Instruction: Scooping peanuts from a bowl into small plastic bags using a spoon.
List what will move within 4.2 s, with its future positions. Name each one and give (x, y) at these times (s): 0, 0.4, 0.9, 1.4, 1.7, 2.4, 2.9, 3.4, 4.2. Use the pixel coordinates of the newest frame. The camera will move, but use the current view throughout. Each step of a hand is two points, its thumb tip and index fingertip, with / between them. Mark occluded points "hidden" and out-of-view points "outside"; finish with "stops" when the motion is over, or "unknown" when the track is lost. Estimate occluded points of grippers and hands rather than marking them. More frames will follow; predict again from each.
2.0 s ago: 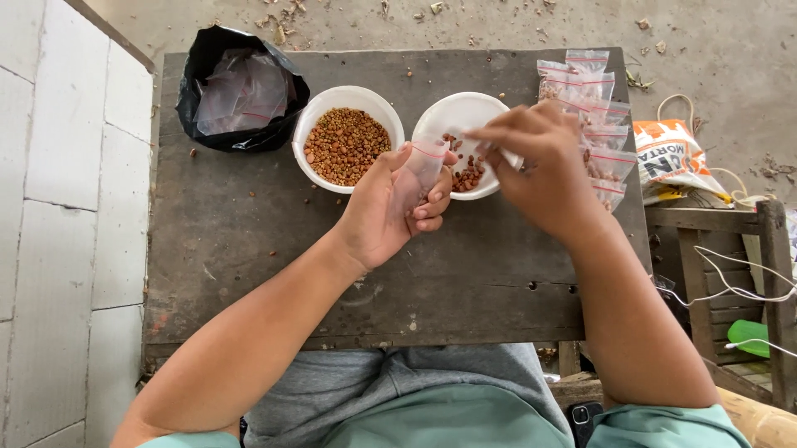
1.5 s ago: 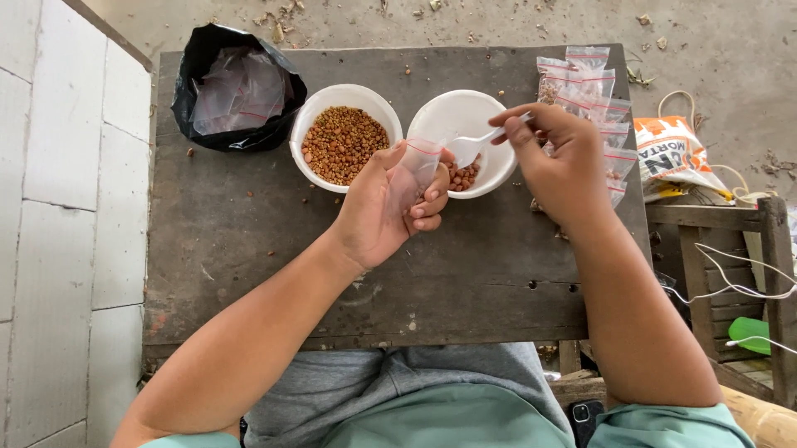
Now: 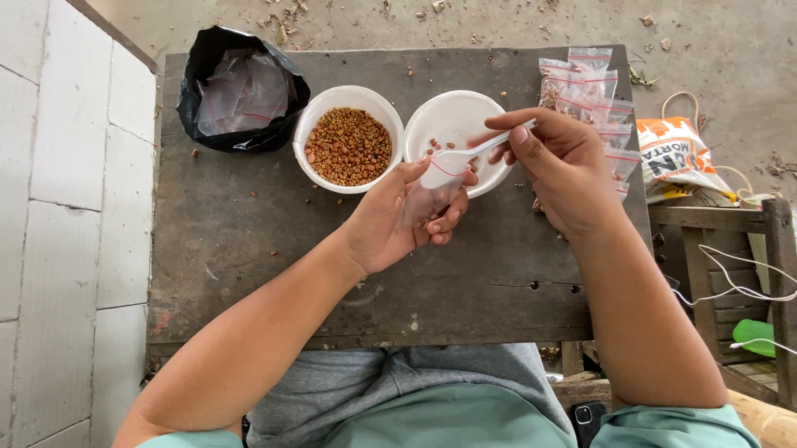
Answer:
white plastic spoon: (473, 152) (511, 114) (496, 139) (483, 145) (496, 132) (482, 138) (475, 146) (483, 120) (490, 139)
small clear zip bag with red seal: (432, 190) (424, 181) (418, 176) (420, 177) (419, 179) (432, 187) (428, 184) (411, 171) (413, 173)
left hand: (422, 157)/(478, 181) (412, 153)/(463, 180) (400, 143)/(458, 161) (402, 144)/(459, 160) (403, 143)/(460, 159) (421, 154)/(476, 177) (416, 151)/(471, 172) (393, 136)/(449, 153) (395, 138)/(454, 154)
right hand: (508, 129)/(486, 119) (553, 100)/(532, 92) (494, 136)/(488, 147) (503, 131)/(488, 133) (536, 108)/(514, 112) (535, 120)/(514, 119) (521, 129)/(495, 114) (502, 129)/(487, 122) (520, 118)/(502, 126)

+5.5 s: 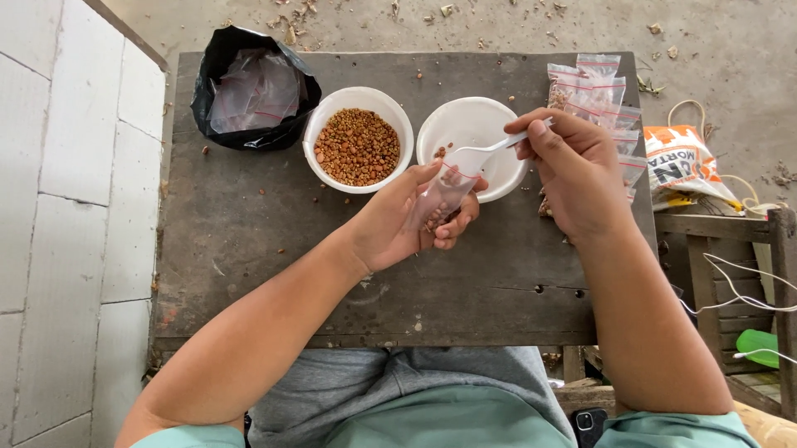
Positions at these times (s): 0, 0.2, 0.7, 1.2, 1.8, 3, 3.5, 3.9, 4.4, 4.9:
white plastic spoon: (491, 148) (490, 147) (495, 145) (481, 166) (493, 144) (496, 143) (489, 145) (518, 121) (474, 170) (495, 144)
small clear zip bag with red seal: (442, 197) (441, 195) (440, 195) (430, 181) (425, 179) (443, 198) (438, 194) (433, 186) (426, 178) (426, 178)
left hand: (437, 158)/(481, 194) (435, 157)/(477, 187) (433, 157)/(480, 190) (418, 146)/(470, 171) (411, 145)/(465, 162) (435, 157)/(479, 197) (429, 154)/(480, 188) (422, 150)/(473, 177) (406, 139)/(462, 159) (406, 139)/(463, 160)
right hand: (535, 125)/(516, 130) (533, 124)/(507, 122) (538, 125)/(514, 120) (477, 171)/(469, 167) (526, 126)/(506, 130) (543, 119)/(520, 120) (538, 120)/(510, 115) (563, 104)/(539, 101) (474, 173)/(463, 169) (521, 123)/(505, 123)

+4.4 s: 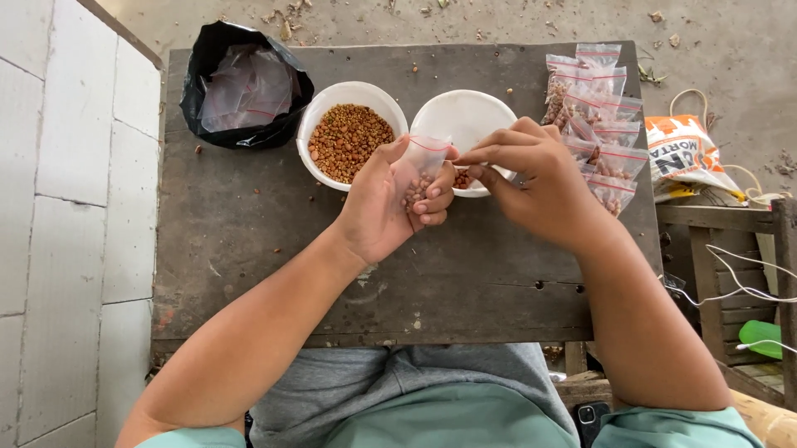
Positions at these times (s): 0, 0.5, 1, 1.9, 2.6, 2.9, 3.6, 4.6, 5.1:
white plastic spoon: (471, 164) (491, 137) (516, 117) (485, 142) (500, 137) (480, 162) (505, 134) (513, 121) (506, 133)
small clear zip bag with red seal: (421, 173) (421, 174) (434, 187) (437, 192) (435, 183) (432, 180) (430, 178) (431, 181) (438, 190)
left hand: (400, 133)/(458, 153) (400, 134)/(459, 154) (422, 150)/(477, 176) (424, 148)/(476, 181) (424, 149)/(477, 174) (419, 145)/(474, 167) (425, 149)/(475, 165) (416, 143)/(474, 174) (428, 155)/(477, 180)
right hand: (471, 167)/(459, 163) (518, 115)/(502, 115) (562, 93)/(540, 96) (530, 123)/(510, 114) (507, 130)/(504, 139) (478, 159)/(475, 173) (543, 103)/(520, 115) (556, 96)/(533, 103) (552, 102)/(528, 110)

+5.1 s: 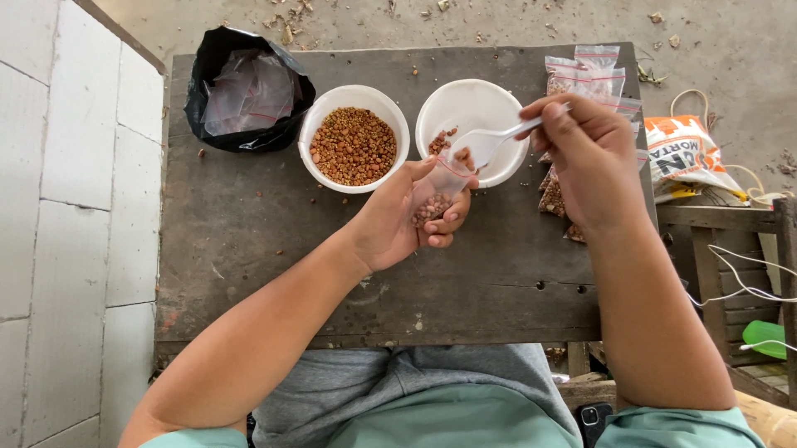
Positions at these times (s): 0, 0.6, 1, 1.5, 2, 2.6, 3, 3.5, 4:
white plastic spoon: (506, 134) (479, 151) (480, 149) (520, 119) (496, 126) (475, 135) (477, 138) (478, 149) (508, 121)
small clear zip bag with red seal: (438, 192) (439, 189) (437, 189) (424, 174) (427, 177) (429, 180) (431, 182) stops
left hand: (428, 156)/(477, 182) (425, 146)/(470, 190) (427, 141)/(464, 199) (413, 139)/(456, 165) (409, 142)/(463, 162) (414, 142)/(465, 167) (412, 144)/(469, 167) (414, 144)/(471, 165) (418, 147)/(475, 172)
right hand: (550, 104)/(527, 112) (514, 126)/(488, 125) (521, 125)/(495, 123) (552, 98)/(532, 105) (498, 127)/(490, 121) (482, 140)/(471, 131) (492, 139)/(486, 134) (489, 147)/(481, 140) (541, 103)/(527, 96)

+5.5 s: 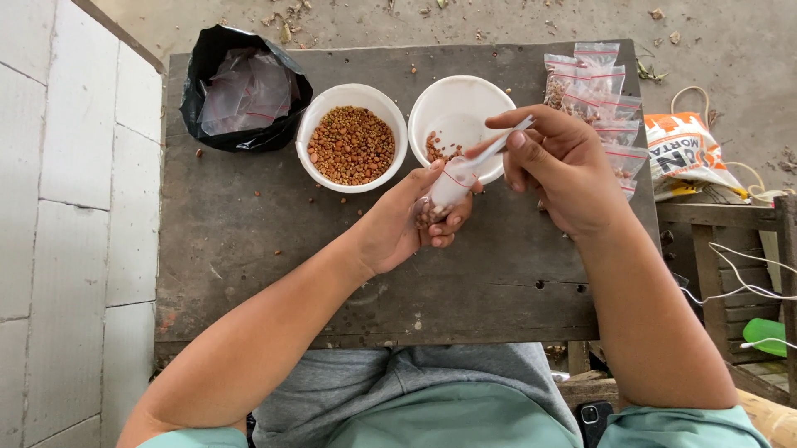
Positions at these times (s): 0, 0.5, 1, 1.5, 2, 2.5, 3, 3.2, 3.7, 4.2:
white plastic spoon: (478, 161) (511, 116) (475, 153) (505, 124) (494, 140) (486, 143) (485, 145) (488, 145) (520, 114) (487, 152)
small clear zip bag with red seal: (442, 195) (432, 185) (431, 182) (435, 185) (439, 193) (440, 195) (441, 195) (441, 195) (439, 189) (439, 187)
left hand: (437, 154)/(468, 200) (419, 143)/(461, 183) (408, 140)/(471, 173) (420, 152)/(473, 174) (430, 157)/(478, 183) (431, 158)/(479, 180) (430, 157)/(475, 182) (431, 157)/(474, 187) (437, 158)/(472, 189) (430, 152)/(455, 194)
right hand: (513, 135)/(497, 122) (530, 106)/(515, 98) (478, 149)/(467, 143) (542, 101)/(528, 96) (535, 111)/(520, 110) (525, 117)/(509, 117) (520, 118)/(503, 114) (520, 120)/(503, 114) (556, 98)/(541, 97) (491, 135)/(488, 150)

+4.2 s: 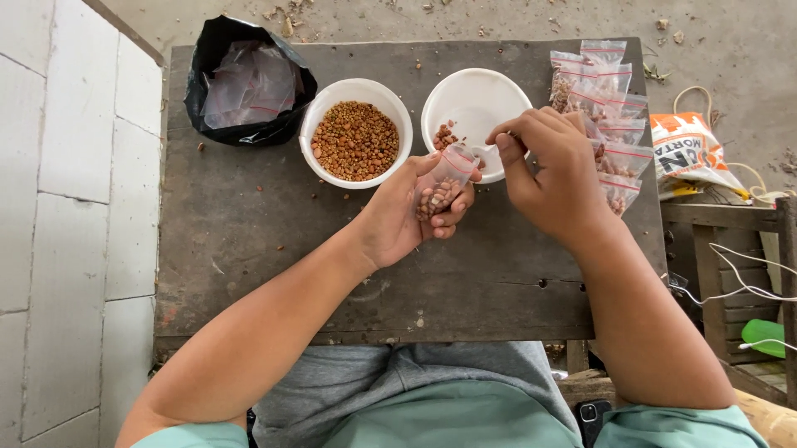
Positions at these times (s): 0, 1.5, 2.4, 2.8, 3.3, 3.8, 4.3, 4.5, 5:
white plastic spoon: (493, 148) (485, 144) (497, 105) (467, 152) (465, 151) (480, 141) (490, 130) (494, 126) (497, 124)
small clear zip bag with red seal: (445, 183) (444, 186) (425, 174) (424, 175) (424, 174) (425, 173) (425, 175) (429, 175) (431, 177)
left hand: (435, 148)/(460, 190) (443, 152)/(481, 181) (416, 146)/(460, 158) (413, 140)/(461, 155) (413, 137)/(454, 165) (411, 140)/(457, 152) (412, 136)/(461, 160) (416, 142)/(465, 160) (420, 139)/(470, 165)
right hand: (497, 131)/(493, 146) (529, 120)/(504, 124) (515, 120)/(500, 106) (472, 156)/(459, 148) (469, 155)/(463, 149) (498, 128)/(490, 124) (522, 111)/(509, 108) (527, 103)/(514, 99) (531, 100)/(520, 94)

